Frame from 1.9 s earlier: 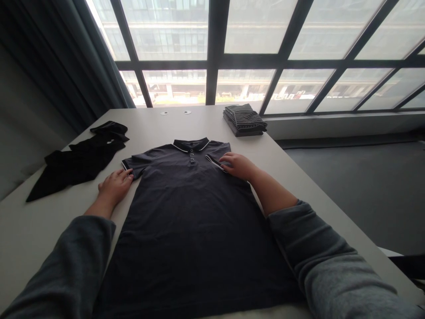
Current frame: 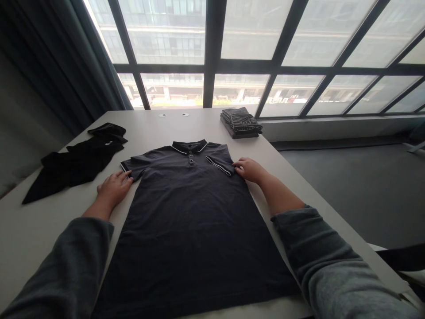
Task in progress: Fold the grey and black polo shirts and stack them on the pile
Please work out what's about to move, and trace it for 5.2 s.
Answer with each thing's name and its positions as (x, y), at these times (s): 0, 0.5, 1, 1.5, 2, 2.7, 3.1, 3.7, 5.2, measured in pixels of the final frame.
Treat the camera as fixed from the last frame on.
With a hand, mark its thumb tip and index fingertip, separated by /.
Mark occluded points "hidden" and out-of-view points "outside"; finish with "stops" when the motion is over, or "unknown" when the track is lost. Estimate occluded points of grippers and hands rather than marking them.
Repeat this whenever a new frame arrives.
dark grey polo shirt with white trim: (193, 213) (193, 213) (193, 213) (199, 211) (199, 209) (196, 209) (195, 208) (193, 208) (197, 202)
left hand: (131, 176)/(130, 171) (131, 177)/(129, 171) (226, 184)/(223, 182) (237, 166)/(235, 167) (233, 164)/(232, 164) (211, 156)/(207, 154) (211, 148)/(206, 142) (211, 142)/(204, 138) (236, 176)/(236, 167)
right hand: (235, 169)/(232, 167) (234, 155)/(228, 152) (230, 148)/(225, 144) (226, 142)/(222, 143) (224, 141)/(220, 140) (223, 143)/(220, 142) (218, 150)/(216, 146) (217, 152)/(215, 143) (218, 150)/(217, 142)

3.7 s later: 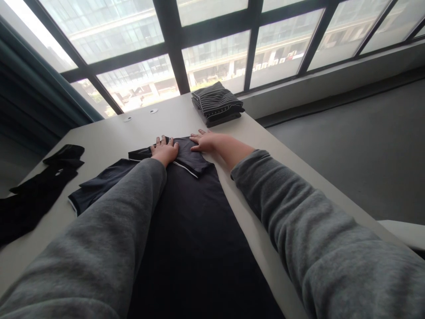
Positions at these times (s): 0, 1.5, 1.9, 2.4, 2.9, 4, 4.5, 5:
dark grey polo shirt with white trim: (173, 229) (171, 225) (170, 225) (168, 229) (168, 229) (168, 229) (168, 229) (159, 229)
left hand: (179, 142)/(173, 138) (210, 185)/(211, 169) (184, 186)/(181, 169) (158, 241)/(163, 215) outside (152, 228)/(156, 205) (139, 230)/(144, 208) outside
right hand: (191, 151)/(188, 139) (190, 149)/(189, 138) (190, 147)/(188, 138) (190, 147)/(189, 138) (188, 146)/(184, 137) outside outside outside

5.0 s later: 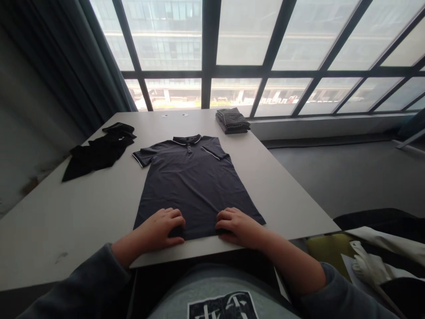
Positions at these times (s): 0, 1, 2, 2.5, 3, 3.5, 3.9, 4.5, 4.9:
left hand: (181, 234)/(183, 227) (191, 237)/(190, 238) (194, 235)/(196, 237) (194, 238)/(196, 240) (200, 251)/(196, 250) (169, 211)/(169, 195) (165, 217)/(168, 201) (185, 164)/(183, 157) (171, 164)/(166, 158)
right hand: (220, 234)/(216, 231) (216, 231)/(217, 233) (209, 205)/(204, 204) unknown

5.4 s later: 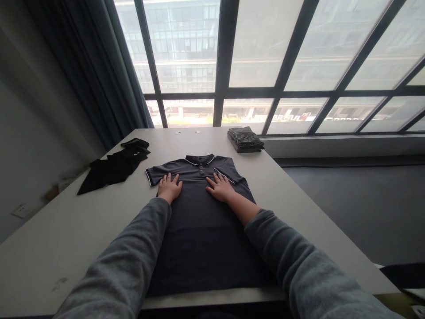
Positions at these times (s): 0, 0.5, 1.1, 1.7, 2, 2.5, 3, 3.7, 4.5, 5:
dark grey polo shirt with white trim: (202, 213) (202, 213) (191, 208) (191, 207) (190, 206) (187, 204) (190, 206) (193, 207) (196, 205) (194, 202)
left hand: (182, 181)/(177, 174) (152, 176)/(151, 172) (154, 177)/(153, 174) (153, 174)/(151, 170) (154, 172)/(148, 166) (157, 162)/(156, 161) (179, 172)/(180, 170) (183, 167)/(175, 162) (175, 172)/(172, 164) (164, 188)/(168, 180)

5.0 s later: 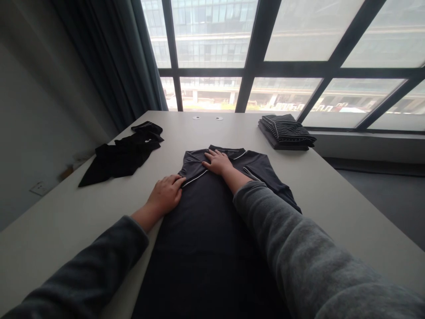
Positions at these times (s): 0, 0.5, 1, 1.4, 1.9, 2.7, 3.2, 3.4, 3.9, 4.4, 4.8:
left hand: (179, 190)/(184, 179) (173, 178)/(175, 177) (173, 178)/(177, 178) (172, 179)/(175, 181) (178, 184)/(182, 179) (172, 179)/(174, 180) (170, 178)/(173, 178) (170, 179)/(175, 181) (189, 171)/(188, 166) (189, 202)/(188, 185) (166, 278)/(178, 245)
right hand: (202, 162)/(204, 153) (198, 152)/(192, 148) (189, 152)/(187, 152) (189, 150)/(186, 150) (186, 151)/(187, 151) (198, 175)/(190, 178) (187, 159)/(184, 152) (187, 158)/(184, 152) (189, 158)/(184, 151) (184, 159)/(183, 151) (183, 159)/(184, 151)

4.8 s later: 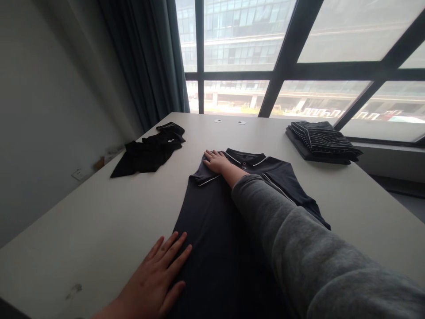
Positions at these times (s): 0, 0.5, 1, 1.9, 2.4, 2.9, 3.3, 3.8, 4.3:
dark grey polo shirt with white trim: (234, 218) (234, 218) (229, 223) (252, 239) (268, 243) (266, 234) (263, 225) stops
right hand: (203, 161)/(204, 153) (199, 167)/(193, 166) (196, 177)/(189, 172) (218, 166)/(212, 163) (242, 180)/(236, 178) (224, 162)/(218, 154) (222, 160)/(223, 152) (223, 157)/(226, 150) (223, 156)/(225, 149)

